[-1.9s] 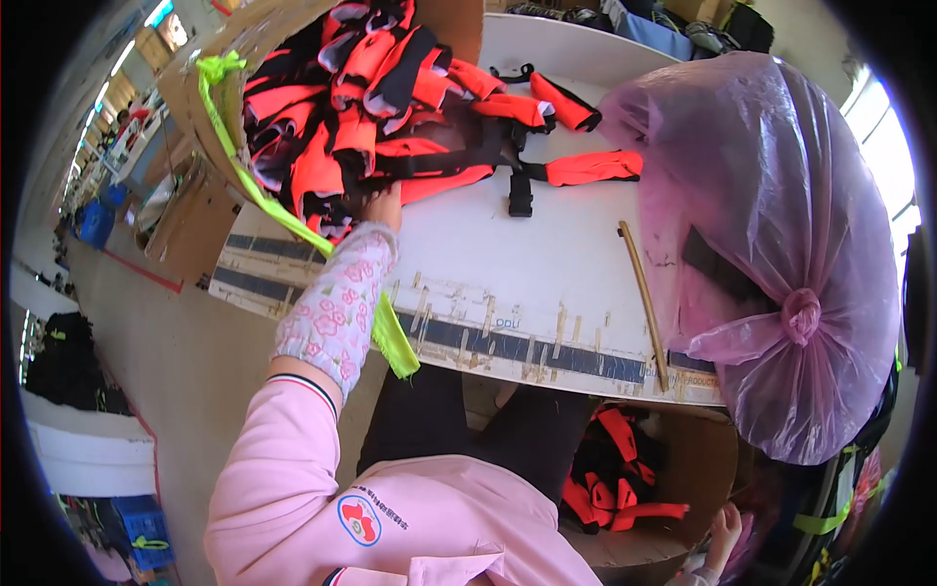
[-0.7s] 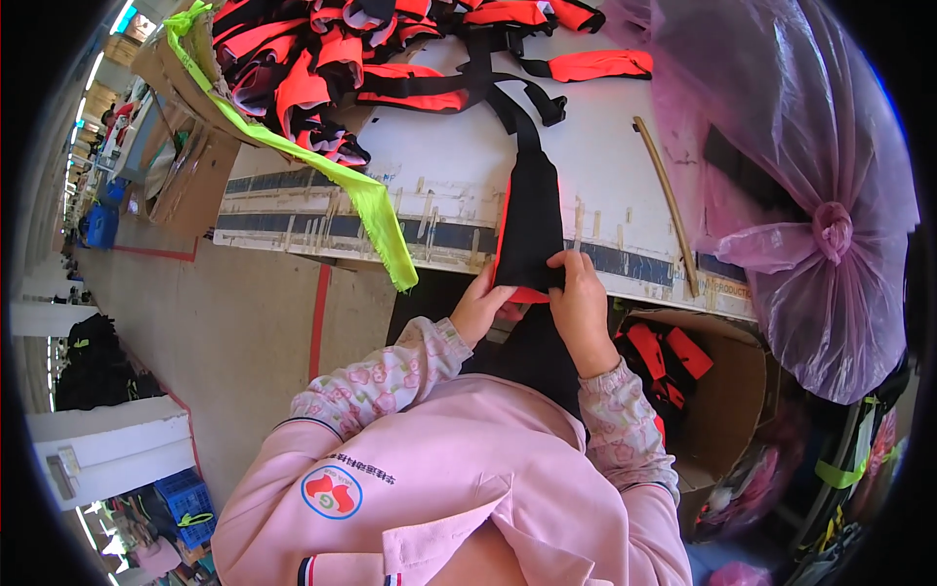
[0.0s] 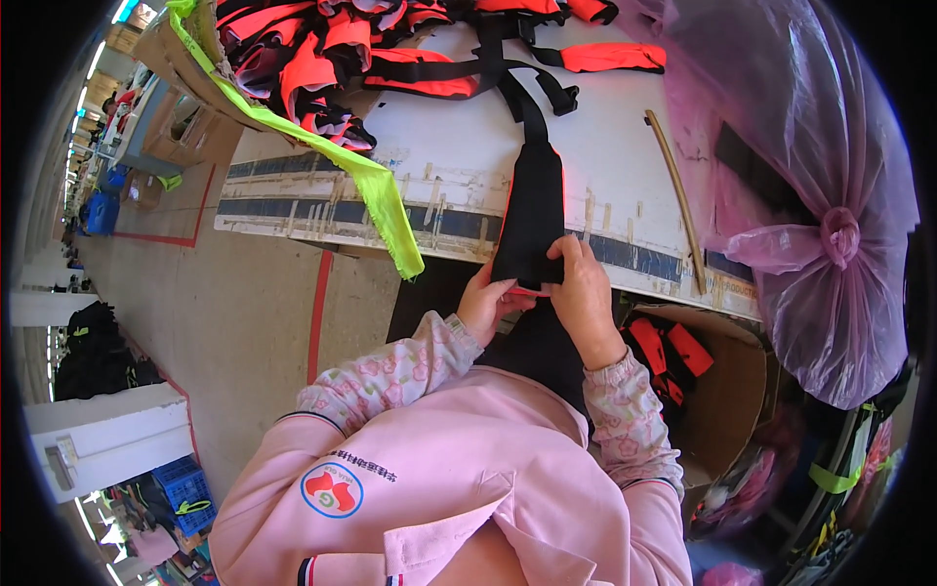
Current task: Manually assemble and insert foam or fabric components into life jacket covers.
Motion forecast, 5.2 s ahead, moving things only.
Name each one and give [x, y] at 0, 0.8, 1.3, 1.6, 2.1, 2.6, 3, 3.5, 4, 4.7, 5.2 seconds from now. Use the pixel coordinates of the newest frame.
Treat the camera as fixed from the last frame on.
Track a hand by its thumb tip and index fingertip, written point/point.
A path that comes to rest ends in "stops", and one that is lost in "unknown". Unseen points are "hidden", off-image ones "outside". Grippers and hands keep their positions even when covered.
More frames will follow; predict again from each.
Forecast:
black and orange fabric cover: [531, 217] [526, 223] [535, 221] [537, 222] [541, 219] [544, 223] [543, 217] [546, 230] [548, 230] [538, 229] [539, 221]
wooden stick: [678, 199] [678, 199] [678, 199] [678, 199] [678, 199] [678, 199] [678, 199] [673, 181] [598, 375] [547, 312] [573, 340]
left hand: [515, 279]/[521, 264] [515, 288]/[528, 284] [518, 269]/[536, 269] [526, 276]/[545, 279] [535, 275]/[543, 268] [537, 283]/[544, 274] [532, 269]/[553, 273] [541, 278]/[564, 291] [548, 281]/[567, 295] [551, 299]/[562, 306] [548, 283]/[562, 293]
right hand: [558, 283]/[562, 256] [553, 291]/[555, 266] [562, 289]/[561, 263] [565, 295]/[559, 267] [560, 293]/[568, 265] [516, 253]/[539, 200] [524, 250]/[539, 203] [702, 266]/[706, 256] [637, 440]/[627, 451] [555, 320]/[547, 343] [581, 383]/[570, 403]

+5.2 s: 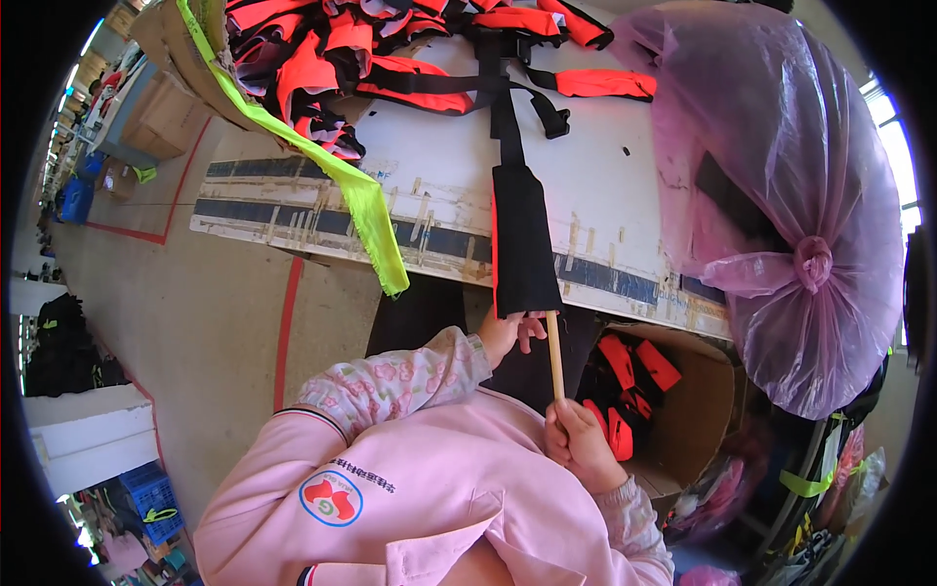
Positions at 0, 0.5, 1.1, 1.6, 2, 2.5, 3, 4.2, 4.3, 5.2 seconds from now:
black and orange fabric cover: [523, 242] [530, 244] [518, 199] [530, 230] [532, 227] [544, 191] [544, 197] [544, 249] [544, 247] [533, 235]
wooden stick: [555, 359] [528, 321] [642, 246] [659, 221] stops
gray foam pad: hidden hidden hidden [733, 202] [729, 205] [623, 299] [576, 285] hidden hidden hidden
gray foam pad: hidden hidden hidden hidden [674, 195] [679, 214] stops
left hand: [530, 303]/[542, 312] [525, 299]/[537, 310] [511, 257]/[524, 268] [520, 292]/[531, 298] [518, 289]/[531, 298] [524, 261]/[542, 268] [551, 274]/[567, 269] [537, 314]/[542, 325] [539, 313]/[547, 322] [529, 310]/[528, 317]
right hand: [563, 399]/[552, 419] [528, 327]/[516, 346] [662, 328]/[668, 325] [722, 228]/[725, 221] [709, 242]/[711, 232] [634, 375]/[651, 358] [574, 348]/[566, 322] [525, 324]/[534, 332] [526, 326]/[533, 334] [503, 311]/[509, 319]

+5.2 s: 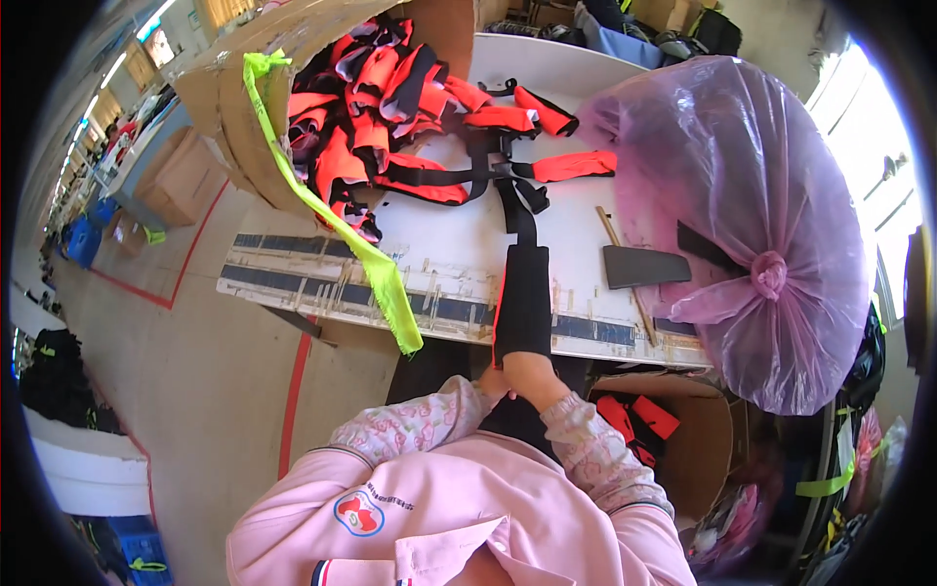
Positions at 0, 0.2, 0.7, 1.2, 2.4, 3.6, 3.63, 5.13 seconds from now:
black and orange fabric cover: [524, 302] [524, 302] [516, 301] [514, 296] [502, 308] [557, 318] [559, 320] hidden
black and orange fabric cover: [432, 192] [432, 192] [432, 192] [432, 192] [432, 192] [432, 192] [432, 192] [434, 167]
left hand: [525, 366]/[525, 373] [521, 368]/[523, 374] [515, 362]/[519, 366] [509, 353]/[514, 354] [505, 365]/[503, 372] [527, 297]/[550, 291] [534, 298]/[551, 293] [420, 175]/[420, 169]
right hand: [503, 370]/[509, 377] [505, 369]/[511, 377] [500, 363]/[501, 369] [519, 362]/[511, 333] [477, 302]/[496, 264] [591, 373]/[585, 356] [591, 376]/[584, 359] [638, 400]/[641, 385]

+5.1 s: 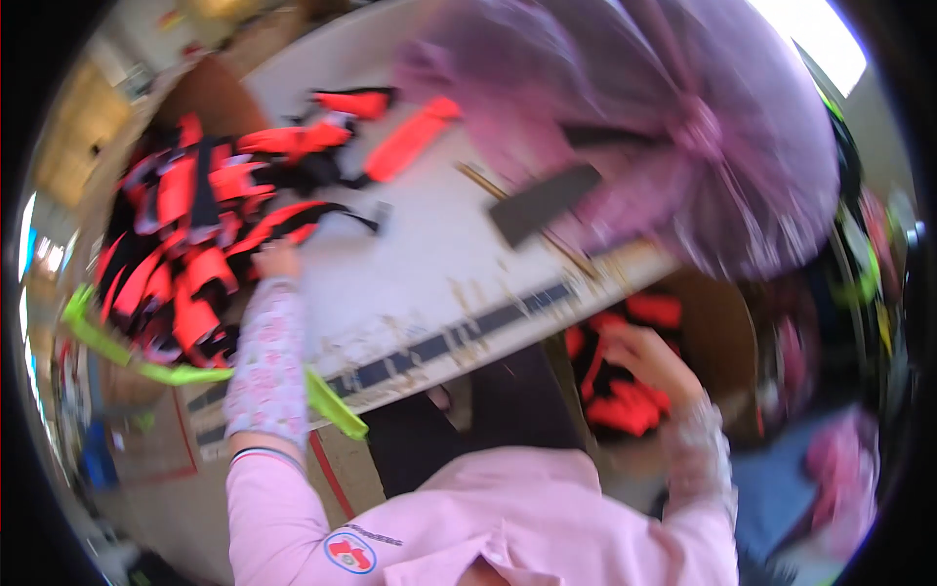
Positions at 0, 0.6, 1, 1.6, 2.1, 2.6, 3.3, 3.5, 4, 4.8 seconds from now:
black and orange fabric cover: [290, 237] [386, 271] [437, 346] [415, 348] [421, 344] [420, 343] [424, 341] [435, 343] [445, 340] [440, 331]
black and orange fabric cover: [275, 221] [275, 221] [275, 221] [275, 221] [275, 221] [275, 221] [275, 221] [275, 221] [275, 221] [302, 249]
left hand: [286, 251]/[283, 245] [352, 229]/[351, 235] [410, 320]/[422, 321] [416, 388]/[424, 373] [443, 377]/[461, 370] [455, 379]/[464, 370] [454, 375]/[468, 365] [461, 379]/[467, 366] [465, 378]/[487, 374] [473, 379]/[485, 368]
right hand: [610, 359]/[606, 339] [513, 378]/[505, 340] [485, 388]/[461, 360] [455, 378]/[449, 362] [471, 380]/[457, 359] [483, 373]/[460, 355] [429, 372]/[426, 321] [406, 357]/[403, 309] [433, 321]/[426, 289] [375, 235]/[350, 211]

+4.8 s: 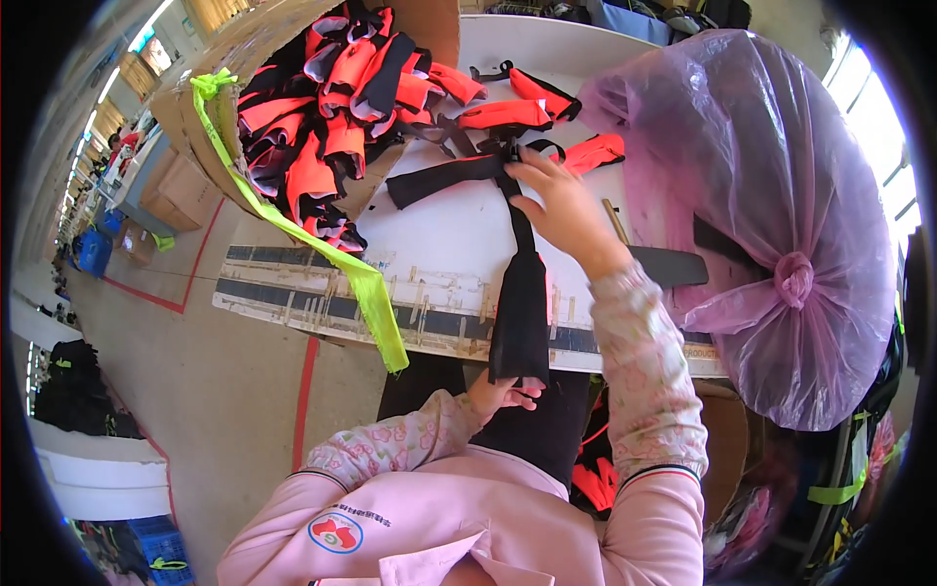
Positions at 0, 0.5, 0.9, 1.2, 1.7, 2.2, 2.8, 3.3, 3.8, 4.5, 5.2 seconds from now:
black and orange fabric cover: [436, 179] [419, 189] stops
wooden stick: [615, 223] [635, 249] [626, 261] [574, 312] [558, 437] [555, 432] [531, 387] [542, 405] [546, 416] [557, 430] [556, 394]
left hand: [522, 374]/[535, 371] [528, 365]/[544, 367] [525, 354]/[543, 359] [522, 363]/[538, 364] [520, 374]/[536, 374] [528, 369]/[543, 376] [535, 391]/[541, 386] [532, 381]/[542, 383] [529, 370]/[543, 377] [534, 376]/[547, 386] [533, 373]/[544, 375]
right hand: [531, 206]/[524, 174] [655, 321]/[655, 310] [657, 298]/[649, 298] [628, 399]/[621, 391] [596, 508]/[586, 508] [576, 481]/[567, 486] [535, 394]/[527, 407] [545, 420]/[538, 430] [555, 453]/[543, 465] [557, 474]/[544, 484] [557, 410]/[547, 421]

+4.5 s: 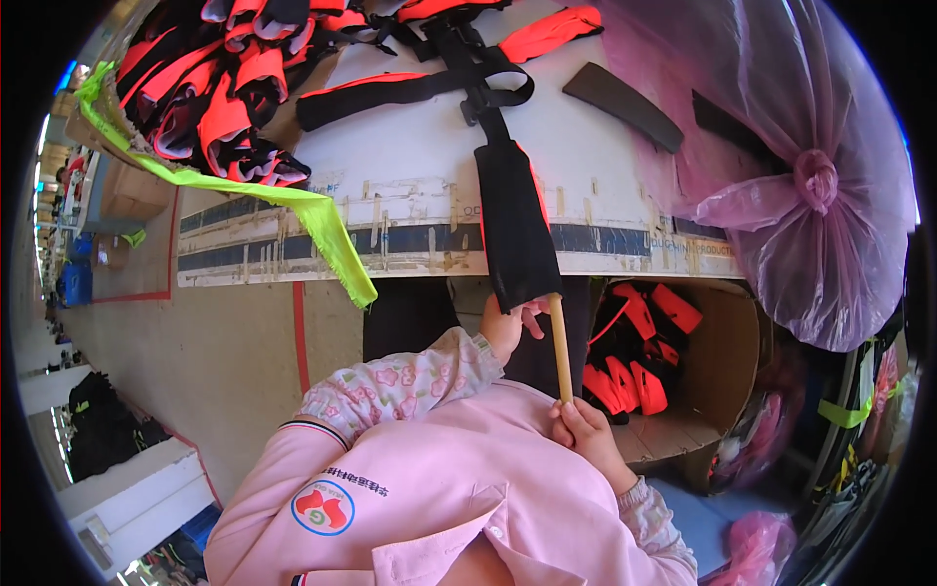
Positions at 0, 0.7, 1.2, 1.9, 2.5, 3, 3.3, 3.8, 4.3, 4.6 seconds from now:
black and orange fabric cover: [515, 224] [519, 220] [482, 203] [485, 192] [487, 192] [513, 211] [506, 212] [495, 216] [495, 212] [487, 209]
wooden stick: [561, 349] [554, 305] [599, 192] [614, 170] stops
gray foam pad: [624, 105] [624, 105] [624, 105] [620, 265] [506, 318] hidden hidden hidden hidden hidden
left hand: [527, 286]/[543, 296] [525, 284]/[538, 283] [490, 263]/[510, 274] [500, 257]/[521, 264] [511, 258]/[533, 254] [532, 284]/[544, 284] [524, 291]/[537, 292] [500, 285]/[507, 272] [506, 287]/[513, 289] [488, 282]/[495, 270]
right hand: [566, 401]/[553, 414] [559, 325]/[547, 339] [669, 238]/[676, 226] [617, 266]/[623, 246] [568, 376]/[529, 341] [541, 296]/[534, 276] [537, 296]/[535, 288] [494, 300]/[494, 299] [489, 295]/[495, 298] [480, 294]/[486, 292]

